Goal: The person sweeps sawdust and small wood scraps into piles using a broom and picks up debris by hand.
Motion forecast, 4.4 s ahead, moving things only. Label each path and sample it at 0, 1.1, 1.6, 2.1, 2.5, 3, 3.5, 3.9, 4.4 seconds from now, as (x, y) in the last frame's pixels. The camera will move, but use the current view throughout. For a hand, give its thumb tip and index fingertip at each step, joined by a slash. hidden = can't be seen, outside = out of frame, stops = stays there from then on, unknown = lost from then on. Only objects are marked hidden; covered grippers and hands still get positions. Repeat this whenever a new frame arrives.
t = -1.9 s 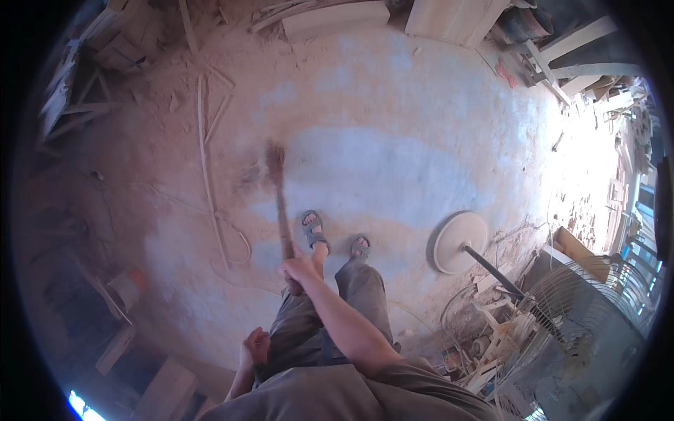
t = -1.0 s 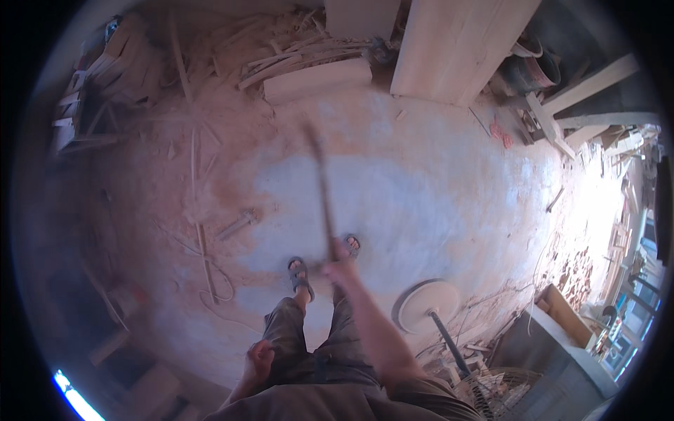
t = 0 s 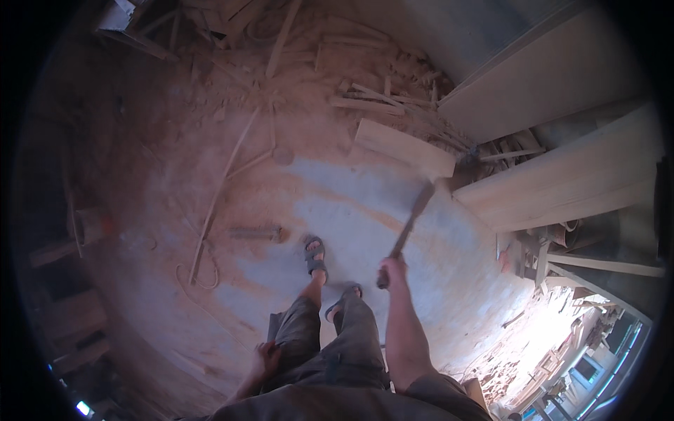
straw hand broom: (406, 232) (396, 252) (382, 290) (334, 311) (335, 292) (382, 314) (452, 351) (444, 360) (477, 381)
large rectangular wooden block: (405, 148) (405, 148) (418, 157) (404, 155) (387, 163) (438, 181) (495, 260) (533, 319) (540, 329)
left hand: (278, 351)/(275, 343) (366, 155)/(374, 131) (366, 155)/(383, 138) (397, 133)/(394, 148) (379, 140)/(378, 153) (442, 151)/(430, 159) (499, 235)/(490, 243) (527, 312)/(537, 301) (551, 315)/(544, 314)
right hand: (382, 262)/(387, 254) (389, 330)/(397, 317) (343, 349)/(358, 343) (296, 344)/(308, 343) (279, 326)/(297, 328) (343, 338)/(339, 332) (426, 374)/(424, 368) (425, 373)/(424, 370) (469, 391)/(464, 390)

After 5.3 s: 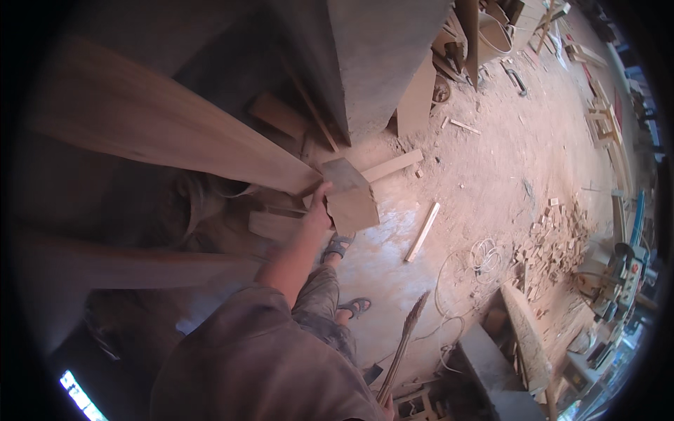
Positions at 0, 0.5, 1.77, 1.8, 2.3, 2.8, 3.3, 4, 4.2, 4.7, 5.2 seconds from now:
straw hand broom: (402, 347) (414, 337) (324, 331) (318, 331) (239, 358) (178, 325) (166, 326) (160, 320) (165, 336) (161, 318) (177, 301)
large rectangular wooden block: (349, 197) (293, 144) hidden hidden hidden hidden hidden hidden hidden hidden hidden
left hand: (327, 184)/(341, 188) (274, 160)/(282, 159) (320, 398)/(316, 392) (320, 399)/(318, 394) (254, 395)/(255, 391) (252, 403)/(259, 402) (204, 392)/(210, 390) (184, 382)/(189, 380) (182, 380)/(187, 378) (169, 338)/(169, 335) (169, 295)/(162, 285)
right hand: (370, 395)/(375, 390) (391, 380)/(397, 373) (362, 347)/(364, 347) (354, 346)/(358, 347) (261, 371)/(259, 362) (187, 338)/(189, 336) (173, 339)/(173, 333) (171, 341)/(173, 333) (172, 350)/(171, 339) (164, 349)/(166, 334) (165, 339)/(176, 332)

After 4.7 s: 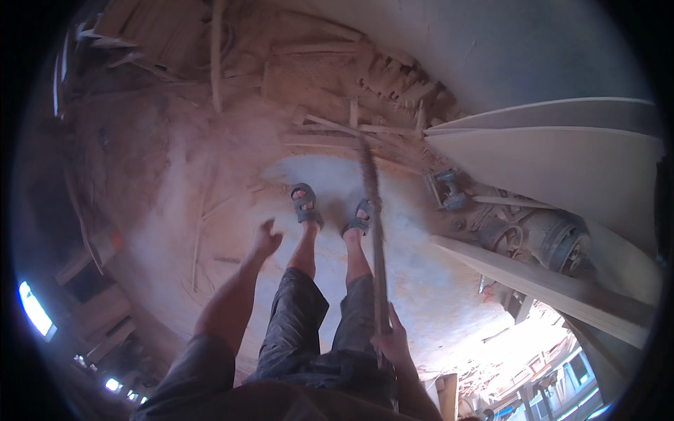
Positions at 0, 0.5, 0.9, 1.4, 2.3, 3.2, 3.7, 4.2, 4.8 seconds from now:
straw hand broom: (377, 242) (412, 235) (405, 251) (393, 251) (367, 316) (419, 286) (427, 279) (412, 293) (378, 358)
long thin wooden strip: (353, 132) (374, 143) (382, 165) (362, 163) (385, 232) (440, 257) (455, 228) (441, 244) (428, 224)
short flat wooden slat: hidden (352, 154) (347, 167) (309, 188) (330, 241) (363, 291) (382, 302) (368, 329) (345, 362)
wooden frame piece with crossbars: (385, 128) (385, 128) (392, 141) (334, 159) (385, 228) (408, 258) (399, 246) (392, 232) (317, 260)
left hand: (279, 234)/(272, 219) (337, 151)/(342, 122) (328, 172)/(327, 160) (283, 209)/(281, 195) (302, 250)/(308, 218) (385, 298)/(378, 262) (385, 274)/(380, 263) (367, 261)/(369, 256) (360, 230)/(360, 223)
right hand: (376, 339)/(391, 304) (390, 317)/(402, 304) (380, 337)/(394, 321) (370, 344)/(383, 317) (335, 371)/(353, 354) (362, 306)/(360, 292) (380, 314)/(376, 299) (362, 344)/(352, 338) (338, 369)/(334, 366)

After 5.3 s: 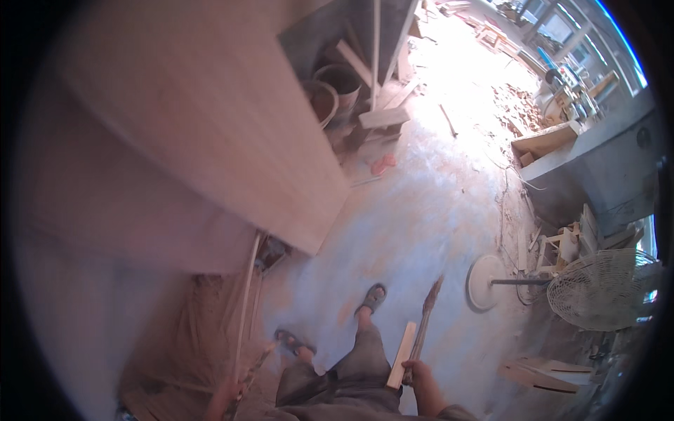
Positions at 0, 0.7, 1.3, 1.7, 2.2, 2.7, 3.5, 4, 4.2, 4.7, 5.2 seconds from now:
straw hand broom: (422, 326) (481, 289) (511, 189) (503, 142) (511, 105) (505, 106) (463, 123) (422, 154) (408, 175) (375, 204) (288, 308)
long thin wooden strip: (246, 300) (259, 309) (299, 225) (398, 135) (426, 58) (424, 68) (460, 154) (464, 265) (442, 294) (209, 355) (198, 292)
short flat wooden slat: (401, 356) (441, 324) (490, 243) (493, 196) (515, 161) (510, 159) (474, 126) (422, 127) (415, 140) (400, 181) (377, 238)
wooden frame piece with crossbars: (256, 366) (296, 283) (340, 194) (391, 121) (442, 65) (415, 39) hidden hidden hidden hidden hidden
left hand: (245, 387)/(242, 384) (298, 396)/(293, 400) (326, 225)/(333, 227) (382, 129)/(389, 126) (412, 54)/(415, 52) (411, 65)/(417, 65) (465, 151)/(472, 151) (469, 252)/(474, 248) (448, 280)/(455, 275) (219, 348)/(227, 328) (327, 313)/(334, 305)
right hand: (404, 362)/(405, 362) (464, 311)/(462, 311) (507, 209)/(505, 211) (504, 155)/(504, 157) (522, 122)/(520, 125) (515, 119)/(515, 122) (484, 107)/(488, 109) (451, 125)/(451, 125) (442, 139)/(441, 137) (431, 165)/(430, 162) (341, 291)/(339, 289)

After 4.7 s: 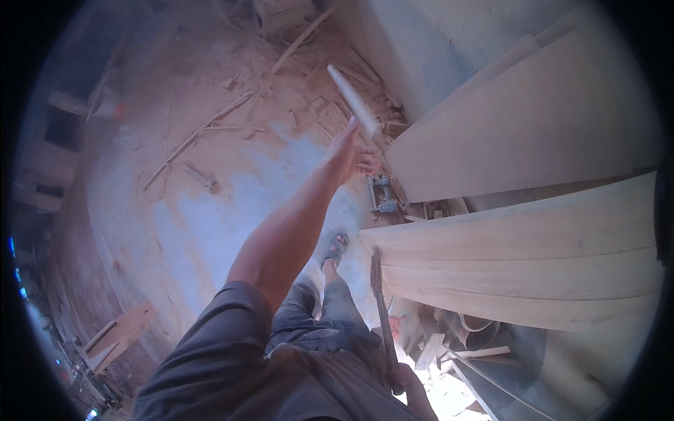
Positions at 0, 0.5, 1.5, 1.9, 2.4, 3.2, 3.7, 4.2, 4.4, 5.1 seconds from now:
straw hand broom: (383, 316) (350, 202) (340, 205) (322, 239) (327, 216) (327, 217) (326, 218) (303, 240) (309, 228) (322, 214)
long thin wooden strip: (354, 101) (388, 98) stops
short flat wooden slat: (380, 336) (350, 295) (341, 85) stops
bundle of long dusty wooden strips: (353, 124) (353, 124) (353, 124) (353, 124) (366, 145) (363, 157) (354, 163) (354, 160) (348, 135) (334, 97)
left hand: (359, 120)/(368, 137) (327, 238)/(329, 245) (301, 125)/(299, 128) (313, 144)/(314, 142) (347, 128)/(358, 126) (344, 137)/(343, 138) (331, 146)/(345, 139) (337, 131)/(342, 132) (331, 104)/(332, 108) (283, 68)/(289, 66)
right hand: (385, 377)/(387, 376) (345, 268)/(344, 262) (303, 240)/(305, 244) (268, 269)/(274, 277) (310, 182)/(309, 190) (320, 176)/(318, 182) (318, 178)/(317, 184) (239, 238)/(238, 246) (246, 232)/(246, 243) (262, 229)/(269, 238)

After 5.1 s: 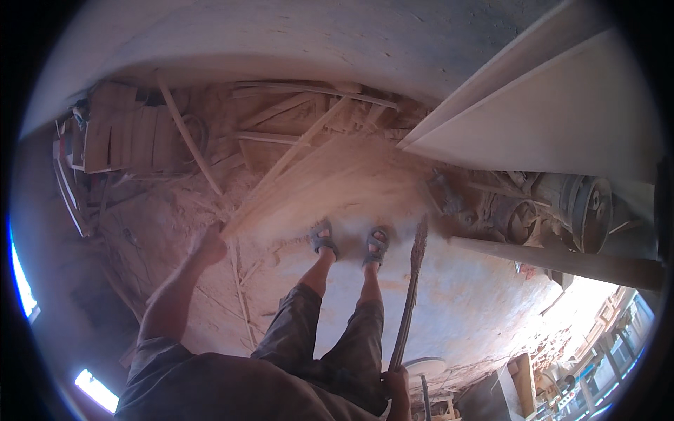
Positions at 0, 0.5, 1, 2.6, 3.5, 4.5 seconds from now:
straw hand broom: (410, 300) (400, 305) (416, 311) (444, 264) (406, 267) (296, 272)
bundle of long dusty wooden strips: (290, 168) (334, 79) (327, 101) stops
blue-gray nail gun: (442, 192) (442, 192) (442, 192) (266, 324) (260, 358) (266, 371)
left hand: (220, 243)/(221, 228) (280, 104)/(241, 72) (335, 266)/(328, 253) (257, 322)/(257, 322) (284, 357)/(285, 356) (293, 366)/(295, 365)
right hand: (382, 375)/(392, 371) (379, 381)/(390, 376) (386, 391)/(396, 387) (419, 311)/(439, 287) (395, 307)/(399, 298) (319, 315)/(325, 285)

